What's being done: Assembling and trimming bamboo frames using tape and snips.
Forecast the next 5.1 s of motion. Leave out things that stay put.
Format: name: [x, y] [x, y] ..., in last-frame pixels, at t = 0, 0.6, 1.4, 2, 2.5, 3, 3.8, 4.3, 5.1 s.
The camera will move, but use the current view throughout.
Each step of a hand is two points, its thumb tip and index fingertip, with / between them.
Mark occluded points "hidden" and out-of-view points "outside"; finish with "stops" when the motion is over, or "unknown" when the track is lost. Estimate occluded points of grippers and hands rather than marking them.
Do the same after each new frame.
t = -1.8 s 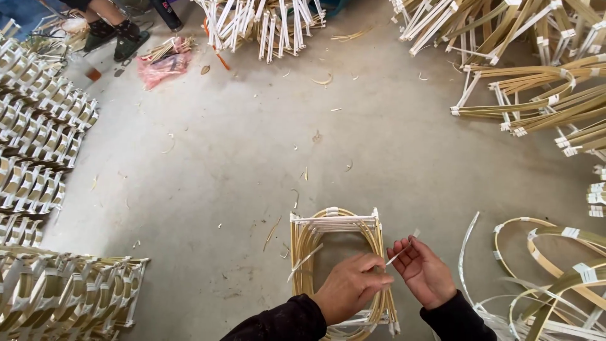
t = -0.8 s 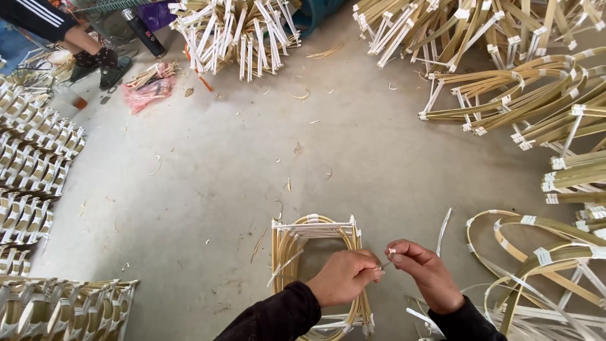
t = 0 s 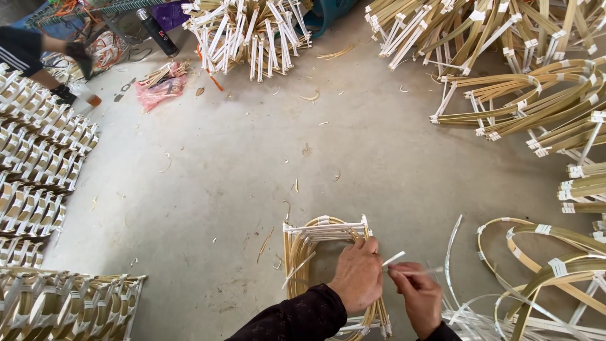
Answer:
tied bundle of bamboo frames: [331, 277] [331, 278] [342, 286] [274, 278] [159, 313] [177, 290] stops
white plastic tying strips: [450, 250] [450, 250] [450, 250] [450, 250] [450, 250] [450, 250] [381, 265] [381, 318] [382, 295]
left hand: [379, 274]/[375, 273] [372, 271]/[371, 272] [383, 292]/[379, 286] [311, 325]/[312, 305] [208, 316]/[190, 299] [215, 292]/[191, 259] [366, 307]/[368, 293] [375, 304]/[393, 304] [383, 297]/[398, 294]
right hand: [394, 272]/[390, 268] [385, 273]/[381, 271] [394, 272]/[391, 270] [381, 253]/[379, 248] [401, 265]/[401, 260] [433, 276]/[433, 269] [400, 314]/[403, 317] outside [400, 296]/[402, 285]

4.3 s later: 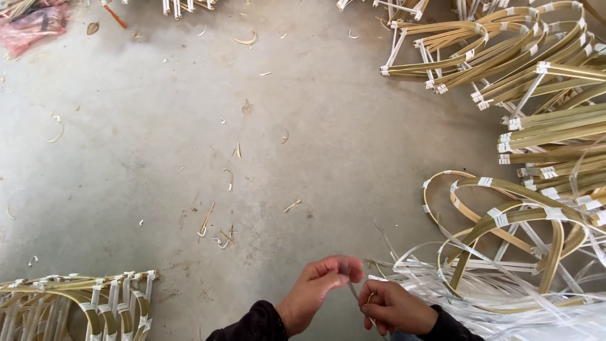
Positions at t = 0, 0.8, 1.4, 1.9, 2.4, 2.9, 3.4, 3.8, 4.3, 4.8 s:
white plastic tying strips: [356, 294] [356, 268] [339, 258] [372, 270] outside [438, 173] [298, 201] [292, 204] [265, 202] [212, 202]
arched bamboo frame: hidden hidden hidden hidden hidden hidden [468, 200] [435, 144] [345, 236] [217, 222]
left hand: [344, 273]/[360, 270] [350, 264]/[363, 257] [336, 260]/[347, 261] [349, 281]/[358, 286] outside [305, 220]/[316, 224] [262, 255]/[267, 263] [266, 251]/[274, 257] [240, 239]/[261, 245] [197, 239]/[212, 246]
right hand: [365, 309]/[366, 308] [365, 259]/[365, 247] [349, 272]/[350, 238] [403, 256]/[389, 256] outside/[598, 323] outside/[598, 121] [472, 178]/[467, 162] [447, 116]/[442, 90] [349, 145]/[332, 133] [317, 182]/[313, 170]

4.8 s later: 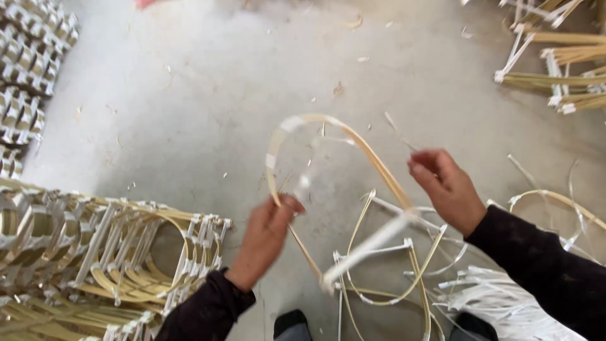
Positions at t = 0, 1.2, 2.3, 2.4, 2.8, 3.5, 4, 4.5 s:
white plastic tying strips: [308, 175] [366, 208] [341, 233] stops
arched bamboo frame: [336, 194] [396, 255] [343, 238] [345, 240] [355, 242] stops
arched bamboo frame: [383, 294] [383, 294] [479, 185] [478, 187] [355, 211] [353, 242] stops
arched bamboo frame: [393, 251] [393, 251] [393, 251] [393, 251] [393, 251] [393, 251] [462, 173] [360, 234]
left hand: [293, 206]/[301, 216] [339, 237]/[344, 261] [311, 250]/[303, 231] [310, 260]/[303, 243] [312, 231]/[315, 229] [320, 247]/[319, 255] [318, 256]/[314, 234] [319, 228]/[327, 224]
right hand: [411, 180]/[408, 167] [439, 230]/[446, 164] [449, 215]/[456, 209] [450, 212]/[456, 205] [401, 231]/[396, 225] [402, 227]/[395, 232] [465, 215]/[467, 209] [405, 194]/[400, 193]

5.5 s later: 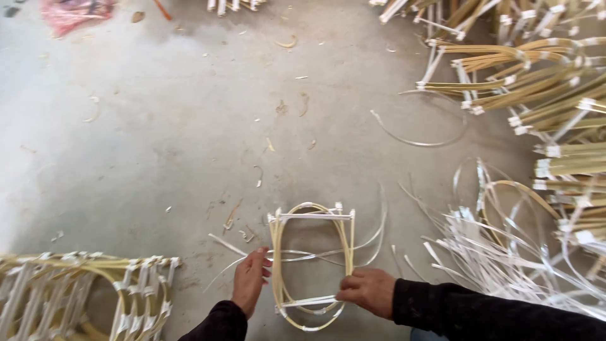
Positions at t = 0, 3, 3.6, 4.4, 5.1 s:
arched bamboo frame with dark spots: hidden [448, 162] [423, 185] [285, 185] [154, 150]
arched bamboo frame: hidden [444, 202] [477, 151] [452, 150] [286, 290]
left hand: [264, 253]/[273, 253] [291, 275]/[265, 248] [367, 254]/[357, 210] [292, 178]/[304, 156] [169, 185]/[153, 145]
right hand: [358, 291]/[343, 288] [464, 217]/[461, 208] [462, 182]/[450, 173] [439, 232]/[424, 220] [351, 287]/[339, 266]

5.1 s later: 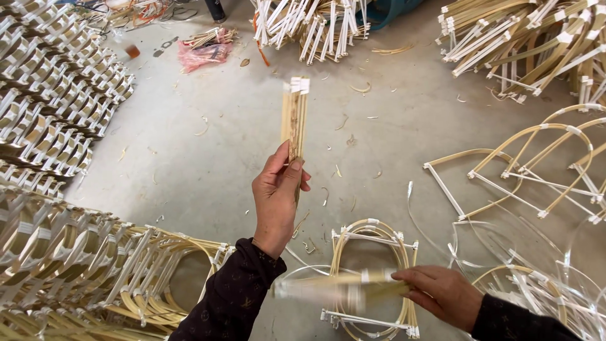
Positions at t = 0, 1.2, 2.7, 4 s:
arched bamboo frame with dark spots: [295, 142] [475, 263] outside outside
arched bamboo frame: [346, 289] [409, 289] stops
left hand: [299, 164]/[294, 140] [484, 313]/[495, 300] outside outside
right hand: [409, 294]/[399, 274] outside/[554, 324] outside outside

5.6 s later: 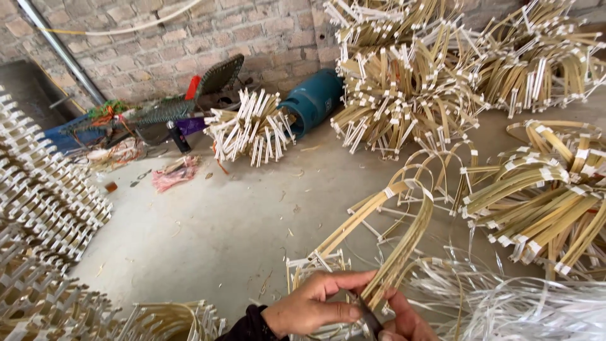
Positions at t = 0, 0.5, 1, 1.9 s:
arched bamboo frame with dark spots: [388, 237] [387, 259] [404, 256] [397, 264]
small dark knife: hidden [417, 306] [376, 323] [408, 315]
left hand: [359, 314]/[379, 274] [342, 339]/[369, 307] [351, 318]/[379, 290] outside/[372, 314]

